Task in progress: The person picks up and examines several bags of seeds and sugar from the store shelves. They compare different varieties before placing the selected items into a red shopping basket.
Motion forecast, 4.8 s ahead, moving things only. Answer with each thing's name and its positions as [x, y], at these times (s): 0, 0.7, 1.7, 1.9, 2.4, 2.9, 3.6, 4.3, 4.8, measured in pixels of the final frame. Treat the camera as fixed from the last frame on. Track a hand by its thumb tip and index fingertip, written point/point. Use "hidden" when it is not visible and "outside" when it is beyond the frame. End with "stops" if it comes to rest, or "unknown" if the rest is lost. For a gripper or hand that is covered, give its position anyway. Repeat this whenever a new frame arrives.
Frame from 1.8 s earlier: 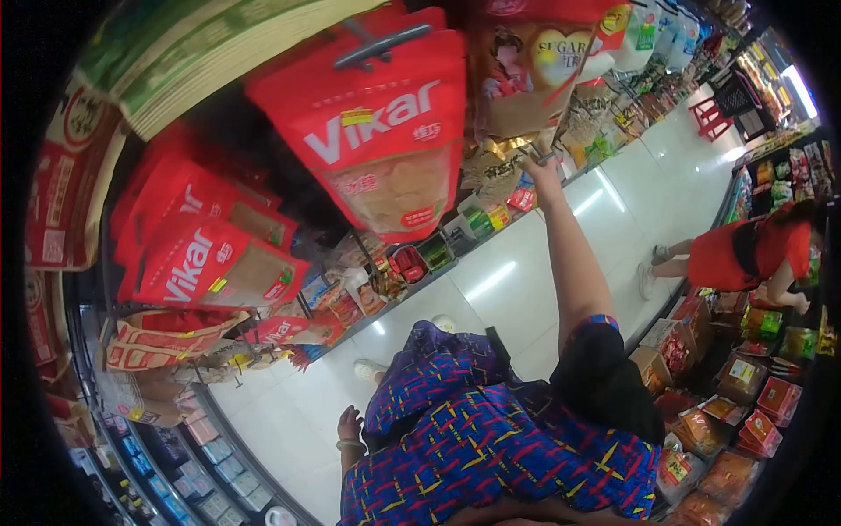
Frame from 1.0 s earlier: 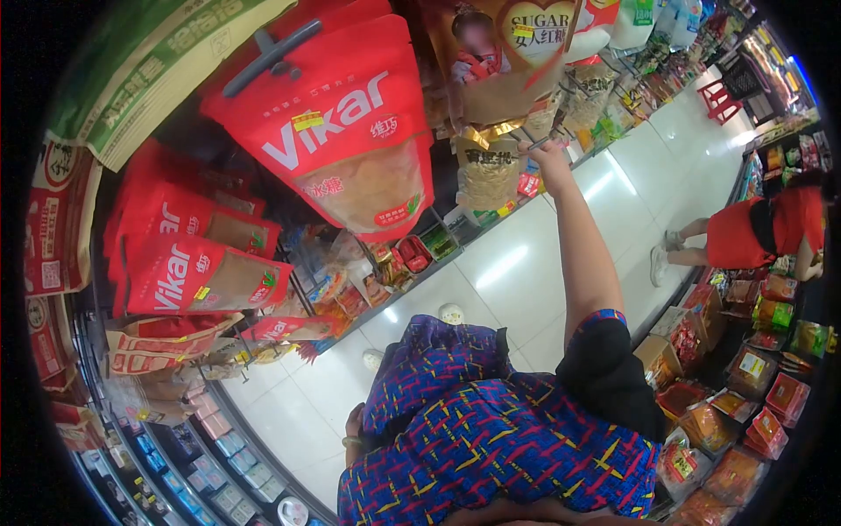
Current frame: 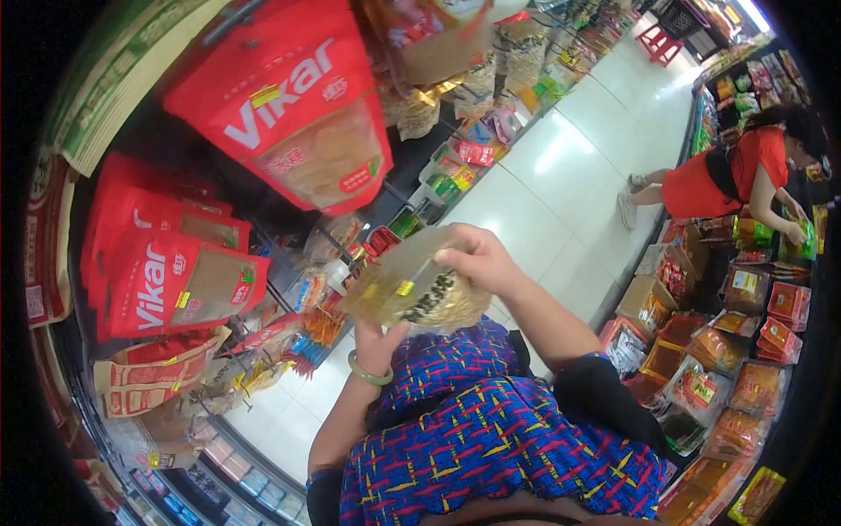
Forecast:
clear bag of seeds: [423, 287] [429, 244] [405, 277] [404, 278] [406, 276] [406, 277] [404, 277] [405, 278] [399, 275]
clear bag of seeds: hidden hidden hidden hidden hidden [440, 131] [471, 141] [496, 156] [503, 188]
left hand: [408, 326]/[381, 286] [401, 268]/[397, 264] [404, 311]/[398, 312] stops
right hand: [440, 255]/[438, 248] [460, 113]/[455, 98] [410, 94]/[402, 84] [404, 91]/[396, 82] [415, 76]/[412, 68] [430, 67]/[429, 61] [475, 85]/[470, 78] [505, 109]/[501, 103] [526, 153]/[519, 140]

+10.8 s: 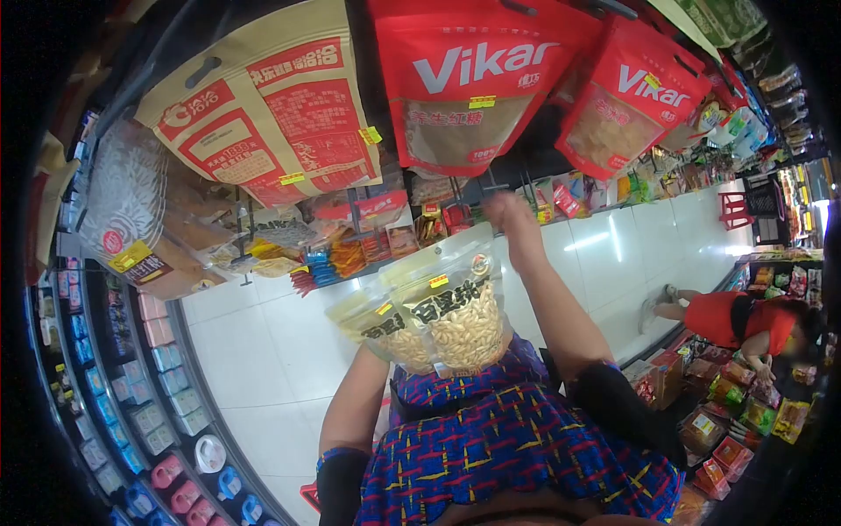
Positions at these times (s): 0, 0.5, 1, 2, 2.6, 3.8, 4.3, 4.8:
clear bag of seeds: hidden hidden hidden [439, 311] [497, 296] [449, 335] [466, 312] [462, 282]
clear bag of seeds: hidden [475, 299] [490, 238] [460, 190] [491, 180] [491, 180] hidden hidden
clear bag of seeds: hidden hidden hidden [398, 346] [485, 315] [572, 191] [541, 140] [545, 129]
right hand: [506, 201]/[497, 194] [519, 263]/[498, 254] [523, 198]/[508, 197] [488, 131]/[482, 130] [487, 260]/[473, 254] [521, 183]/[516, 185] [500, 143]/[502, 135] [519, 260]/[484, 239]

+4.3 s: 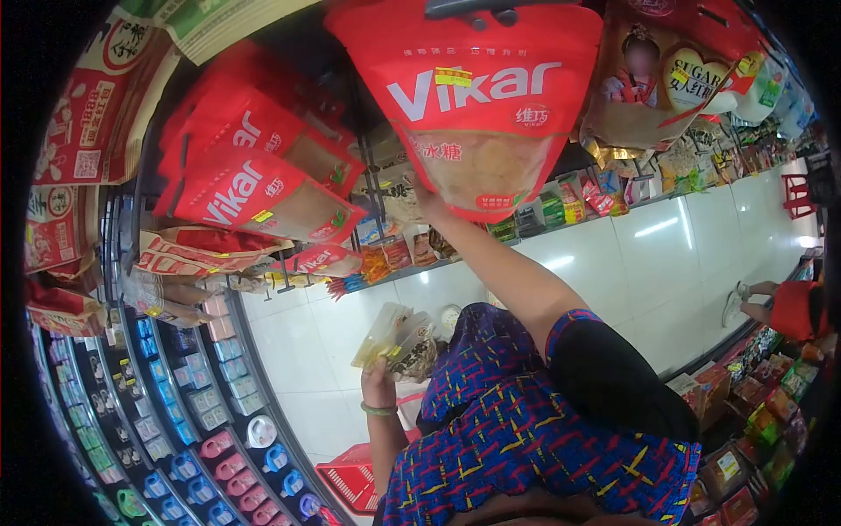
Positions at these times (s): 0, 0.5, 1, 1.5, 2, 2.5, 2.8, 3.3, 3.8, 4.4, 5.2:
clear bag of seeds: [398, 345] [377, 323] [359, 323] [360, 343] [362, 339] [369, 331] [403, 311] [407, 266] [412, 252] [405, 256] [410, 238]
clear bag of seeds: hidden [403, 335] [403, 336] [414, 253] [409, 248] [394, 213] [398, 210] [398, 210] [398, 210] [398, 210] hidden
left hand: [383, 358]/[378, 340] [367, 340]/[362, 321] [360, 340]/[358, 325] [336, 354]/[339, 342] [339, 351]/[345, 340] [351, 344]/[352, 334] [382, 319]/[385, 311] [373, 286]/[377, 273] [372, 326]/[380, 315] [370, 324]/[381, 313] [370, 316]/[381, 308]
right hand: [415, 178]/[422, 166] [418, 309]/[394, 284] [405, 318]/[399, 315] [421, 230]/[421, 222] [417, 232]/[417, 224] [404, 208]/[407, 196] [438, 245]/[430, 237] [416, 261]/[414, 254] [416, 229]/[415, 224] [412, 231]/[414, 236] [508, 278]/[513, 269]

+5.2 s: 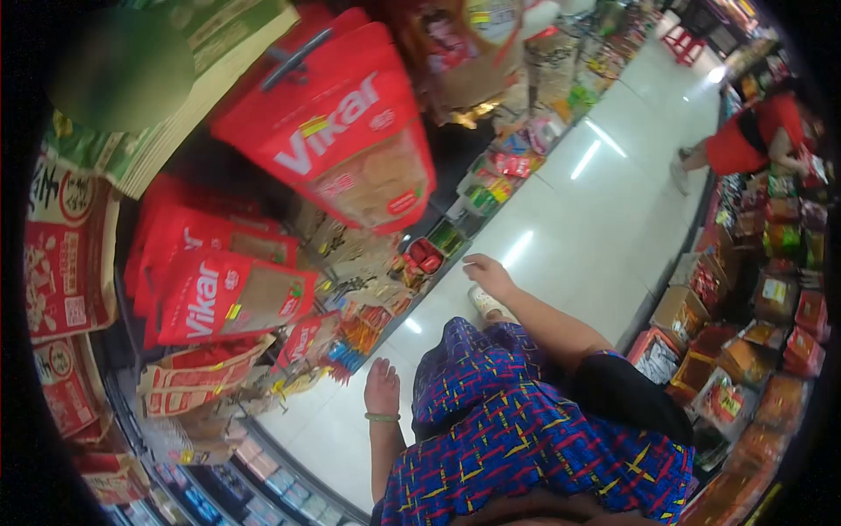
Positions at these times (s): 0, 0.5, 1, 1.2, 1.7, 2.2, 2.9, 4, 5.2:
clear bag of seeds: hidden [513, 85] [515, 83] [520, 84] [568, 93] [576, 142] [521, 193] [471, 265] [454, 339]
clear bag of seeds: hidden hidden hidden hidden hidden hidden hidden [507, 177] [447, 209]
left hand: [373, 370]/[379, 359] [393, 341]/[396, 329] [464, 278]/[461, 276] [477, 278]/[471, 275] [516, 208]/[499, 202] [548, 152]/[529, 124] [518, 203]/[512, 204] [461, 295]/[457, 297] [445, 369]/[441, 371]
right hand: [466, 270]/[467, 261] [544, 134]/[549, 123] [520, 53]/[511, 44] [532, 55]/[522, 53] [576, 75]/[577, 81] [590, 105]/[585, 111] [497, 53]/[489, 48] [517, 158]/[512, 163] [449, 174]/[450, 185]

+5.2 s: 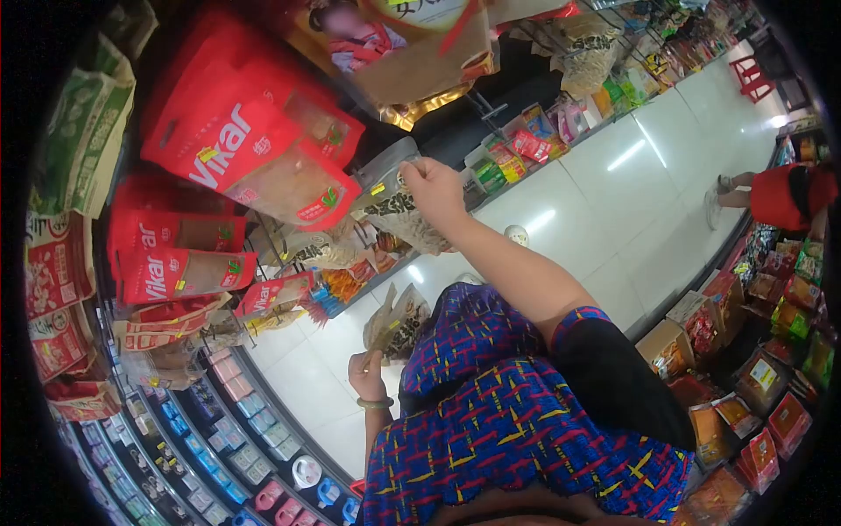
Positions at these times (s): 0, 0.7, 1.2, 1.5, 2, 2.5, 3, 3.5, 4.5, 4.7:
clear bag of seeds: [398, 326] [411, 302] [416, 266] [387, 255] [378, 311] [385, 301] [397, 286] [400, 249] [398, 196] [397, 195]
clear bag of seeds: [398, 204] [373, 157] hidden hidden hidden hidden hidden hidden hidden hidden
clear bag of seeds: hidden hidden [424, 267] [415, 267] [404, 210] [403, 206] [376, 178] hidden hidden hidden
left hand: [379, 354]/[376, 355] [395, 333]/[392, 336] [388, 294]/[383, 295] [377, 292]/[374, 298] [362, 330]/[361, 326] [368, 321]/[367, 317] [380, 308]/[378, 312] [363, 270]/[365, 257] [371, 284]/[374, 277] [370, 284]/[374, 278]
right hand: [407, 167]/[410, 177] [358, 130]/[354, 110] [440, 224]/[423, 225] [424, 252]/[418, 248] [406, 184]/[406, 181] [404, 180]/[411, 178] [389, 153]/[391, 130] [419, 228]/[414, 225] [421, 179]/[419, 174] [421, 182]/[420, 174]

